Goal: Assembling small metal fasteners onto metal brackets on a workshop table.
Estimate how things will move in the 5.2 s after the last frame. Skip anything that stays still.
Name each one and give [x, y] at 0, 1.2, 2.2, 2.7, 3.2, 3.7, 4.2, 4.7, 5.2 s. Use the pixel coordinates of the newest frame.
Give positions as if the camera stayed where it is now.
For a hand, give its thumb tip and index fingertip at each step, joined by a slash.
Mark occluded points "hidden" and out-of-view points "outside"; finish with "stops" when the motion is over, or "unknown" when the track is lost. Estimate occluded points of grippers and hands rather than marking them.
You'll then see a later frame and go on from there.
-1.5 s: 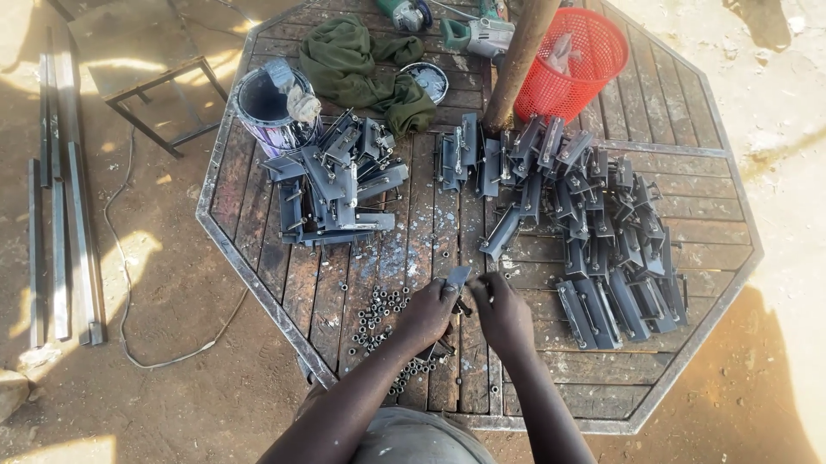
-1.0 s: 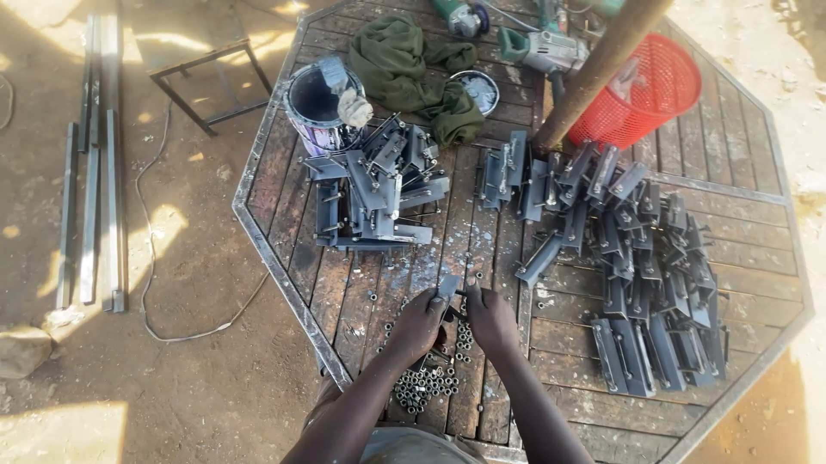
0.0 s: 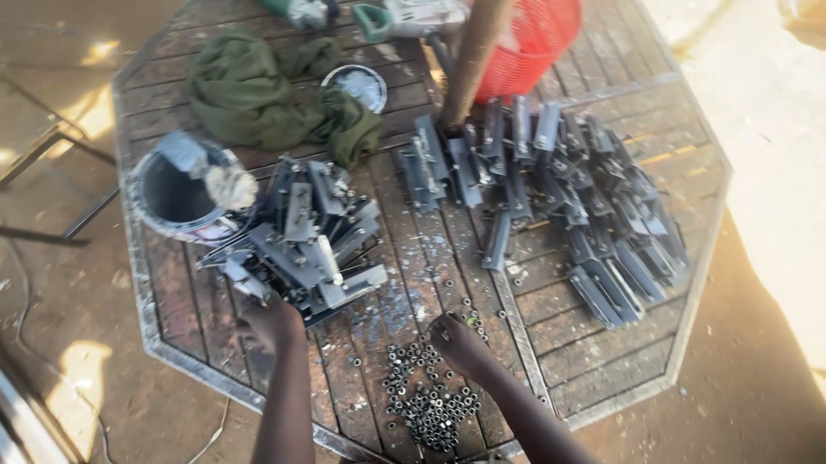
gray metal bracket with bolts: [594, 296] [576, 295] [539, 333] [518, 344] [522, 367] [479, 400] [407, 418] [416, 377] [415, 342]
small steel hex nut: hidden hidden hidden hidden hidden hidden hidden [476, 371] [485, 388]
left hand: [270, 295]/[267, 306] [485, 352]/[482, 366] [510, 314]/[514, 319] [474, 330]/[487, 334] [516, 350]/[488, 332] [466, 375]/[482, 366] [361, 416]/[412, 413] [377, 374]/[401, 368] [381, 341]/[402, 338]
right hand: [431, 334]/[434, 334] [589, 318]/[598, 294] [561, 307]/[538, 312] [534, 320]/[514, 343] [564, 342]/[516, 357] [516, 333]/[485, 331] [471, 397]/[464, 389] [475, 380]/[476, 366] [490, 397]/[485, 382]

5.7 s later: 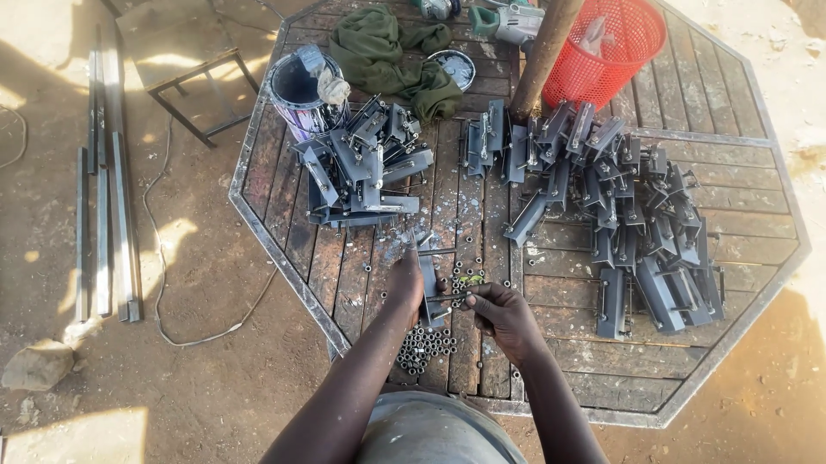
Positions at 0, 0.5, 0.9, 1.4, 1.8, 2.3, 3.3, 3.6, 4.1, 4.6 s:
gray metal bracket with bolts: [430, 284] [430, 287] [426, 284] [430, 286] [428, 284] [429, 287] [433, 292] [431, 290] [443, 304] [444, 302]
small steel hex nut: [466, 296] [462, 298] [455, 297] [461, 301] [458, 300] [460, 304] [465, 310] [461, 306] [475, 324] [474, 328]
left hand: [415, 254]/[426, 272] [403, 263]/[422, 272] [398, 262]/[416, 270] [409, 258]/[424, 272] [397, 262]/[420, 270] [400, 263]/[421, 274] [409, 267]/[427, 280] [411, 260]/[417, 273] [419, 274]/[436, 288] [435, 267]/[447, 285]
right hand: [468, 298]/[466, 295] [464, 290]/[463, 300] [459, 299]/[456, 293] [464, 287]/[459, 306] [462, 300]/[457, 299] [471, 287]/[461, 319] [484, 289]/[469, 310] [482, 311]/[478, 302] [480, 286]/[480, 271] [483, 280]/[479, 275]

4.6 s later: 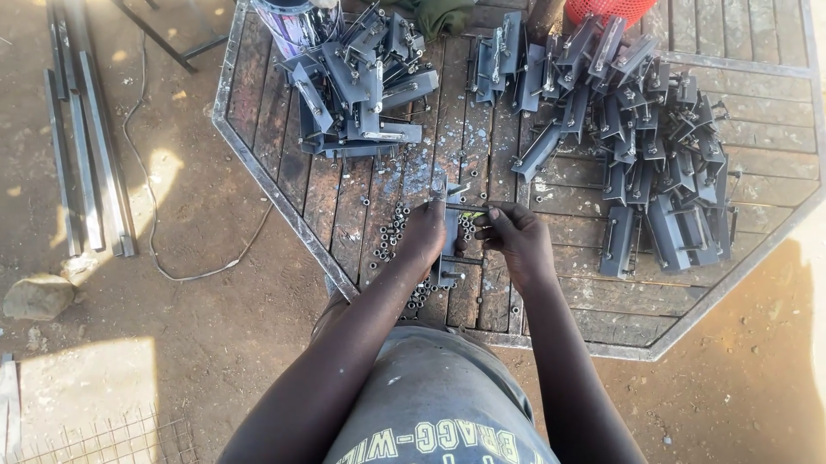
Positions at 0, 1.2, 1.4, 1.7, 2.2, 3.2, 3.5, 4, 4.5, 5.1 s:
gray metal bracket with bolts: [448, 236] [453, 241] [450, 237] [442, 241] [431, 240] [433, 236] [432, 240] [430, 243] [433, 246] [440, 248]
small steel hex nut: [479, 263] [482, 273] [479, 269] [472, 271] [463, 267] [464, 263] [462, 266] [460, 269] [461, 274] hidden
small steel hex nut: [487, 210] [491, 220] [487, 216] [476, 217] [469, 218] [469, 215] [468, 219] [467, 222] [468, 227] hidden
left hand: [440, 198]/[451, 219] [453, 204]/[456, 226] [451, 201]/[455, 223] [437, 206]/[445, 230] [423, 202]/[428, 224] [446, 194]/[450, 226] [427, 201]/[432, 226] [427, 202]/[431, 229] [429, 203]/[432, 233] [443, 213]/[442, 244]
right hand: [492, 212]/[487, 206] [500, 211]/[491, 224] [489, 215]/[491, 210] [474, 216]/[479, 212] [453, 284]/[455, 254] [465, 252]/[473, 250] [463, 252]/[471, 251] [480, 248]/[479, 237] [480, 224]/[477, 214] [470, 210]/[474, 196]

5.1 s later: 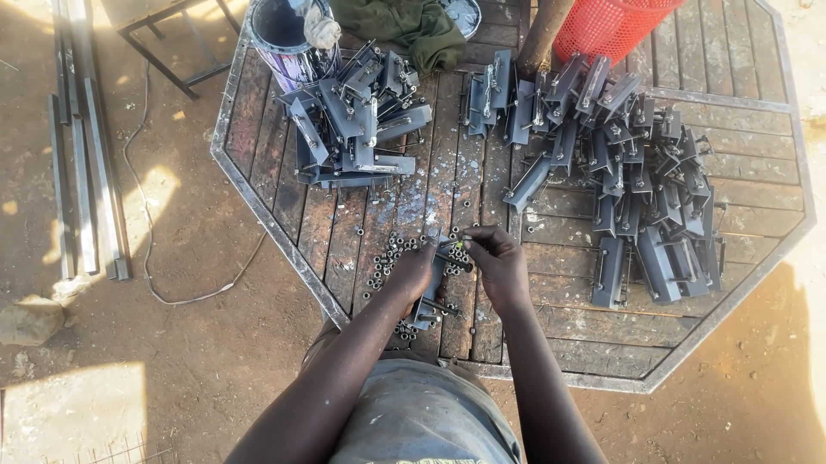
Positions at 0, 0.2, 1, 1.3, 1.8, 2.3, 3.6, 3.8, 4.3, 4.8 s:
left hand: [435, 246]/[435, 275] [446, 241]/[446, 271] [445, 241]/[451, 263] [448, 240]/[448, 262] [446, 243]/[449, 263] [433, 232]/[441, 253] [448, 243]/[452, 263] stops
right hand: [461, 246]/[464, 231] [462, 244]/[468, 237] [464, 241]/[467, 230] [468, 244]/[469, 229] [462, 241]/[473, 237] [523, 239]/[525, 236] [472, 247]/[474, 234] [473, 240]/[480, 242] [492, 231]/[492, 249] [472, 245]/[474, 230]

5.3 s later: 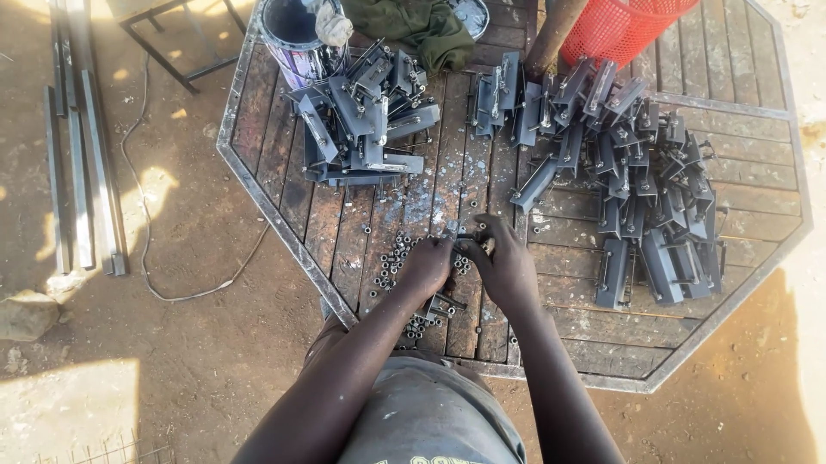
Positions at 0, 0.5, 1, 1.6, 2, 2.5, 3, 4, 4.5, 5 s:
gray metal bracket with bolts: [441, 280] [425, 276] [418, 267] [416, 267] [417, 263] [422, 263] [422, 264] [441, 275] [441, 269] [427, 266]
left hand: [452, 246]/[458, 263] [427, 237]/[432, 260] [409, 240]/[414, 252] [398, 235]/[414, 250] [401, 227]/[420, 246] [404, 234]/[424, 249] [400, 239]/[419, 249] [438, 239]/[442, 263] [419, 242]/[438, 256] [407, 230]/[415, 253]
right hand: [465, 244]/[477, 220] [457, 312]/[456, 296] [458, 301]/[459, 296] [451, 304]/[446, 285] [445, 298]/[445, 287] [444, 297]/[453, 298] [443, 316]/[456, 286] [482, 244]/[474, 277] [486, 262]/[486, 272] [452, 280]/[456, 271]

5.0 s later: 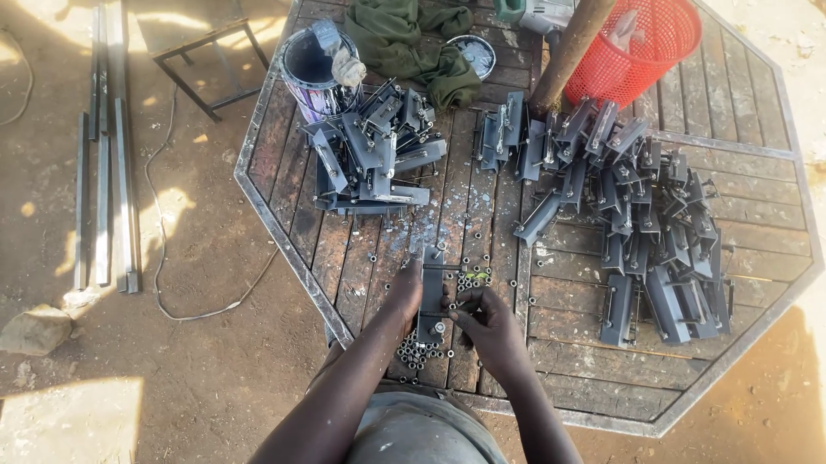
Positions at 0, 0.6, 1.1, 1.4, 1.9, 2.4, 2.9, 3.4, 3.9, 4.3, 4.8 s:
gray metal bracket with bolts: [431, 296] [429, 219] [403, 75] [416, 90] stops
gray metal bracket with bolts: [537, 219] [537, 219] [537, 219] [537, 219] [546, 210] [491, 219] [422, 258] [447, 282] [448, 260] [435, 270] [427, 274]
small steel hex nut: hidden hidden hidden hidden hidden hidden hidden [517, 283] [517, 282] [498, 271] [461, 292]
left hand: [412, 261]/[419, 284] [419, 195]/[428, 212] [403, 115]/[386, 101] [419, 132]/[405, 123] [485, 227]/[479, 219] [490, 192]/[496, 211] [424, 218]/[442, 231] [447, 242]/[438, 257] [448, 214]/[452, 236] [410, 236]/[419, 250] [399, 247]/[403, 258]
right hand: [454, 314]/[458, 305] [424, 242]/[438, 214] [404, 50]/[413, 59] [436, 77]/[444, 85] [526, 215]/[566, 209] [515, 206]/[499, 208] [542, 265]/[550, 250] [535, 298]/[536, 293] [523, 294]/[521, 285] [500, 272]/[500, 260] [458, 295]/[459, 286]

